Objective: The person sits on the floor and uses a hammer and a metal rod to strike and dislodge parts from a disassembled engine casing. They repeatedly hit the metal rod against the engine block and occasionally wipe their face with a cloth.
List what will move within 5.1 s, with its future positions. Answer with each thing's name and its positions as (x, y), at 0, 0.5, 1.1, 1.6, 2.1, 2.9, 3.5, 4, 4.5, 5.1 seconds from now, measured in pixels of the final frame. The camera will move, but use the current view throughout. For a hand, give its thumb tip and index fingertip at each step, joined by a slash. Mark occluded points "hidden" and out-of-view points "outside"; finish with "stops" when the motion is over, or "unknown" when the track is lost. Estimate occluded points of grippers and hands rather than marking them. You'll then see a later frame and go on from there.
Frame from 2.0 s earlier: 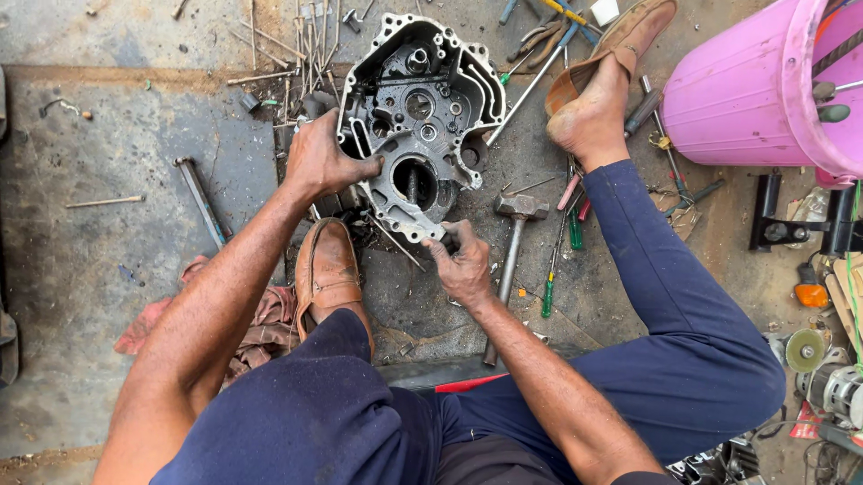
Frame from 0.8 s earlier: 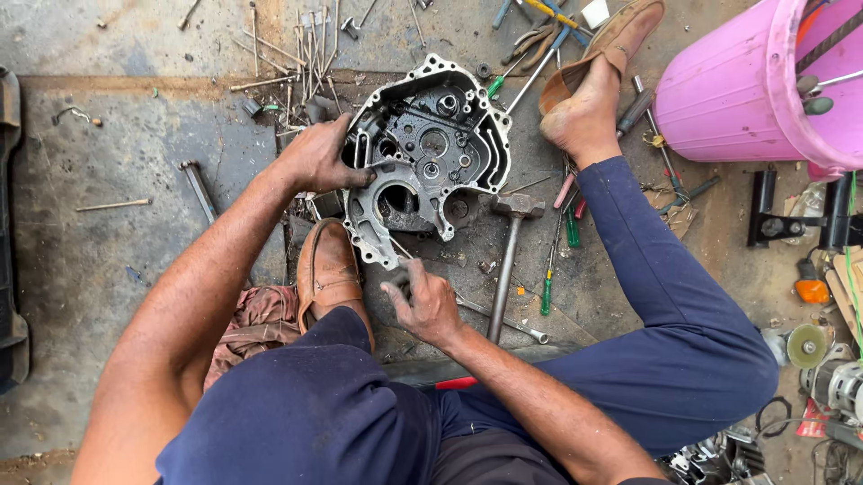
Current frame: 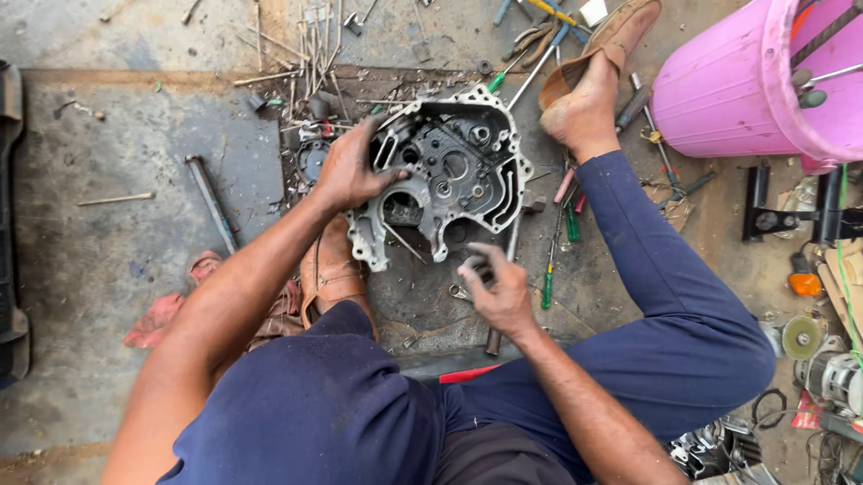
aluminium engine casing: (440, 172) (444, 186) (462, 177) (497, 231) stops
dirty red cloth rag: (202, 299) (202, 299) (202, 299) (202, 299) (202, 299) (212, 325) (521, 236) (463, 290) (331, 411) (555, 428)
left hand: (404, 172)/(386, 109) (417, 179)/(387, 119) (405, 173)/(375, 109) (220, 190)/(188, 179) (214, 216)/(188, 221) (180, 319)/(187, 294) unknown
right hand: (461, 269)/(467, 247) (487, 242)/(505, 236) (460, 256)/(472, 246) (473, 253)/(479, 251) (483, 252)/(495, 255) (417, 323)/(425, 303) (456, 205)/(416, 109) unknown

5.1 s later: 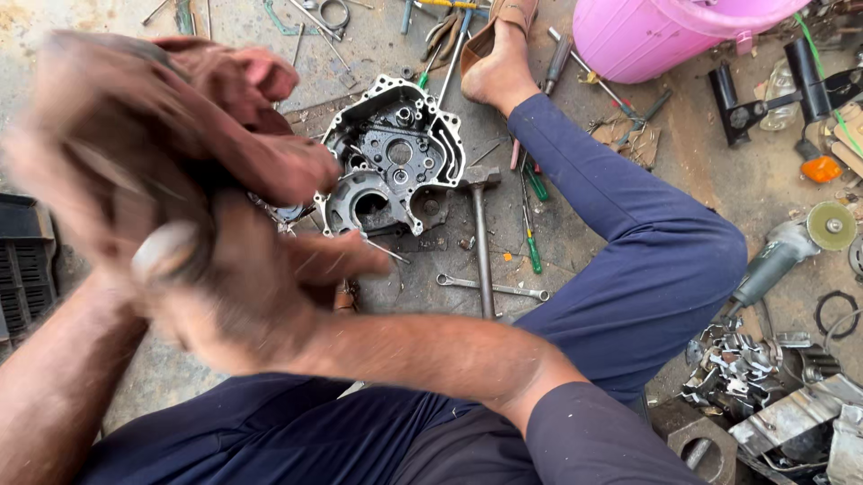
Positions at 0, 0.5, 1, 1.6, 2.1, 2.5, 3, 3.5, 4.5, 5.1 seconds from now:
dirty red cloth rag: (175, 135) (140, 174) (172, 142) (165, 159) (276, 162) (172, 139) (286, 161) (364, 114) (276, 71) (362, 125)
left hand: (243, 179)/(229, 131) (233, 159)/(210, 118) (232, 153)/(205, 112) (239, 160)/(208, 121) (285, 180)/(251, 148) (281, 191)/(249, 163) (277, 192)/(240, 168) (296, 208)/(261, 186) (282, 182)/(248, 124) (322, 170)/(304, 82)
right hand: (189, 276)/(193, 194) (264, 218)/(264, 156) (182, 184)/(195, 50) (308, 212)/(250, 209) (372, 36)/(275, 42) (208, 268)/(178, 61) (326, 234)/(284, 187) (229, 288)/(248, 205) (255, 275)/(248, 188) (265, 244)/(262, 194)

